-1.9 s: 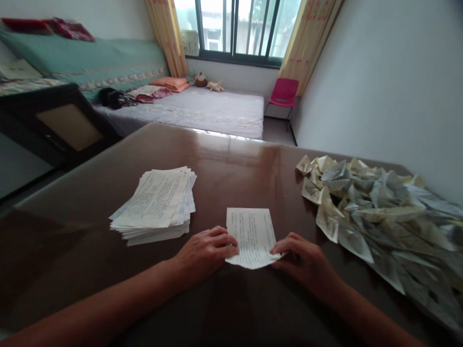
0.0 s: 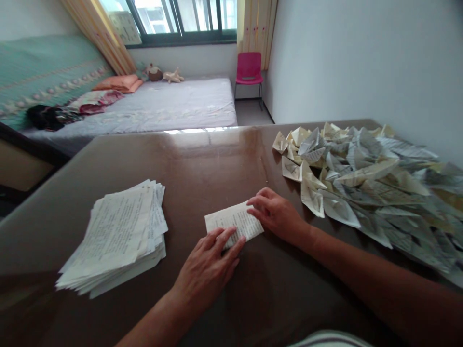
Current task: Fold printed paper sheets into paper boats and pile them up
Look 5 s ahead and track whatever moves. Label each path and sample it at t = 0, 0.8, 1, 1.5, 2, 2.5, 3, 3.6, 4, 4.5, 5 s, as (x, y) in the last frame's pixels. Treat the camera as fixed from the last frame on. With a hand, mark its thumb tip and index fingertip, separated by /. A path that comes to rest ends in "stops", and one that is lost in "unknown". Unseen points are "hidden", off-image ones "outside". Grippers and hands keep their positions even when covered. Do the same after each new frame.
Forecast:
printed paper sheet: (234, 224) (232, 226) (232, 225) (234, 218) (230, 214) (240, 222) (238, 217) (237, 215) stops
left hand: (233, 258)/(245, 241) (223, 265)/(228, 249) (216, 261)/(223, 256) (225, 237)/(227, 228) (224, 236)/(230, 227) (225, 238)/(234, 228) (229, 243)/(232, 234) (223, 244)/(230, 231) (219, 244)/(227, 228) (232, 245)/(233, 219) (237, 258)/(235, 225)
right hand: (251, 211)/(248, 208) (263, 260)/(253, 232) (261, 240)/(255, 236) (253, 232)/(250, 229) (243, 240)/(240, 240) (251, 236)/(239, 234) (249, 228)/(244, 231) (249, 217)/(251, 222) (248, 211)/(245, 197) stops

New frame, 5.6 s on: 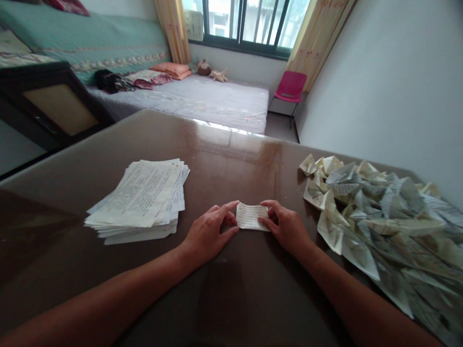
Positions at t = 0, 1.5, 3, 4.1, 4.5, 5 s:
printed paper sheet: (253, 217) (253, 218) (254, 223) (249, 225) (247, 213) (246, 208)
left hand: (233, 228)/(239, 203) (244, 252)/(254, 226) (239, 216)/(243, 199) (233, 216)/(239, 215) (232, 227)/(247, 220) (228, 230)/(241, 224)
right hand: (262, 217)/(261, 206) (263, 217)/(261, 205) (265, 216)/(262, 221) (263, 233)/(254, 221) (264, 228)/(252, 226) (258, 224)/(256, 226)

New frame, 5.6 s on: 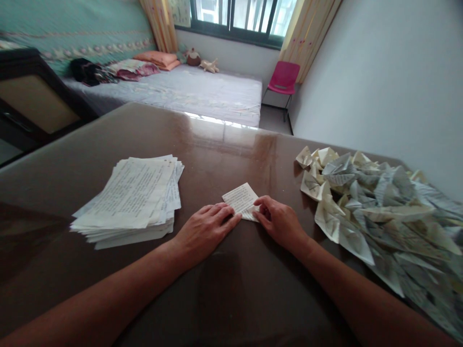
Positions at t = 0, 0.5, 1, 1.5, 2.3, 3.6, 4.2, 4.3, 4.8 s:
left hand: (229, 228)/(241, 217) (232, 230)/(243, 219) (232, 228)/(243, 219) (228, 222)/(239, 214) (237, 220)/(237, 220) (235, 215)/(231, 218) (236, 214)/(231, 217) (236, 214)/(231, 217) (238, 217)/(242, 209)
right hand: (256, 213)/(256, 207) (248, 227)/(245, 212) (263, 228)/(259, 227) (266, 206)/(259, 206) (253, 229)/(251, 228) (255, 230)/(247, 223) (254, 226)/(249, 225) (255, 227)/(249, 224) (262, 238)/(251, 226)

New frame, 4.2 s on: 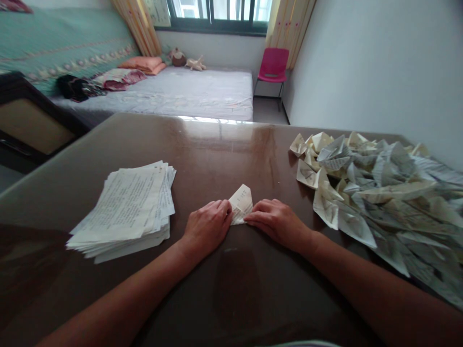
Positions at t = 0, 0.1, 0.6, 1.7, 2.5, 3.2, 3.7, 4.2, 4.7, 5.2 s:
printed paper sheet: (241, 205) (241, 205) (242, 206) (243, 206) (243, 216) (246, 216) (244, 215) (242, 213) (239, 213) (243, 213)
left hand: (231, 213)/(227, 216) (231, 213)/(227, 216) (233, 216)/(237, 206) (238, 225)/(246, 209) (232, 214)/(241, 200) (234, 233)/(239, 216) (231, 231)/(238, 216) (232, 219)/(234, 218) (229, 218)/(229, 220) (234, 217)/(236, 218)
right hand: (250, 223)/(245, 222) (251, 224)/(245, 222) (259, 234)/(247, 223) (249, 234)/(246, 205) (257, 213)/(248, 211) (256, 241)/(246, 214) (258, 235)/(245, 213) (248, 229)/(245, 210) (249, 225)/(244, 216) (255, 218)/(250, 218)

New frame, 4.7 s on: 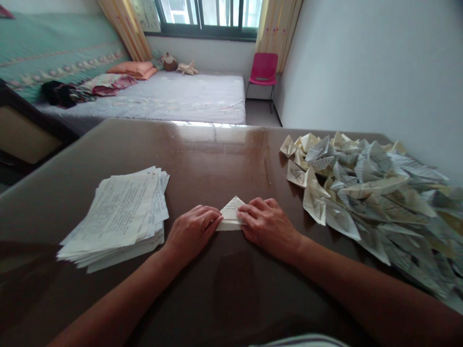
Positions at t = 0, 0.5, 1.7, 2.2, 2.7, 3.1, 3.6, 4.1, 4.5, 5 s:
printed paper sheet: (232, 215) (236, 214) (237, 213) (238, 214) (234, 218) (231, 211) (235, 203) stops
left hand: (223, 220)/(223, 222) (227, 219)/(230, 219) (235, 231)/(242, 221) (223, 227)/(224, 222) (223, 222)/(223, 212) (231, 219)/(226, 216) (223, 217)/(230, 205) (227, 217)/(228, 217) (222, 208)/(225, 205) (222, 210)/(226, 199)
right hand: (242, 225)/(238, 217) (247, 218)/(243, 219) (256, 229)/(246, 219) (261, 218)/(258, 216) (245, 217)/(244, 215) (240, 212)/(242, 196) (246, 209)/(245, 207) (253, 209)/(247, 211) (253, 203)/(252, 200) (252, 203)/(253, 201)

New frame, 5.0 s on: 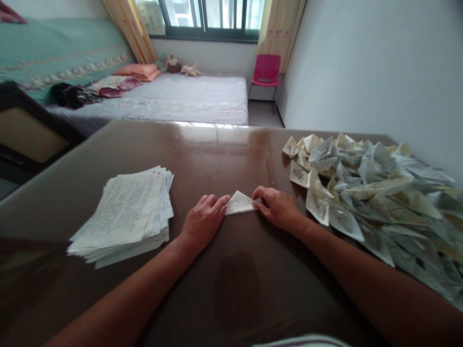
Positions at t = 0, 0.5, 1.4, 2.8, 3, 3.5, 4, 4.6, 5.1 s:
left hand: (225, 209)/(230, 198) (238, 225)/(245, 210) (230, 224)/(231, 215) (229, 215)/(229, 215) (230, 216)/(232, 212) (233, 219)/(236, 216) (232, 219)/(236, 213) (231, 216)/(230, 189) (231, 223)/(239, 214)
right hand: (255, 203)/(256, 201) (255, 204)/(251, 200) (264, 207)/(262, 205) (254, 211)/(252, 210) (255, 212)/(252, 213) (253, 208)/(254, 207) (252, 214)/(249, 213) (250, 206)/(254, 211) (251, 209)/(255, 213)

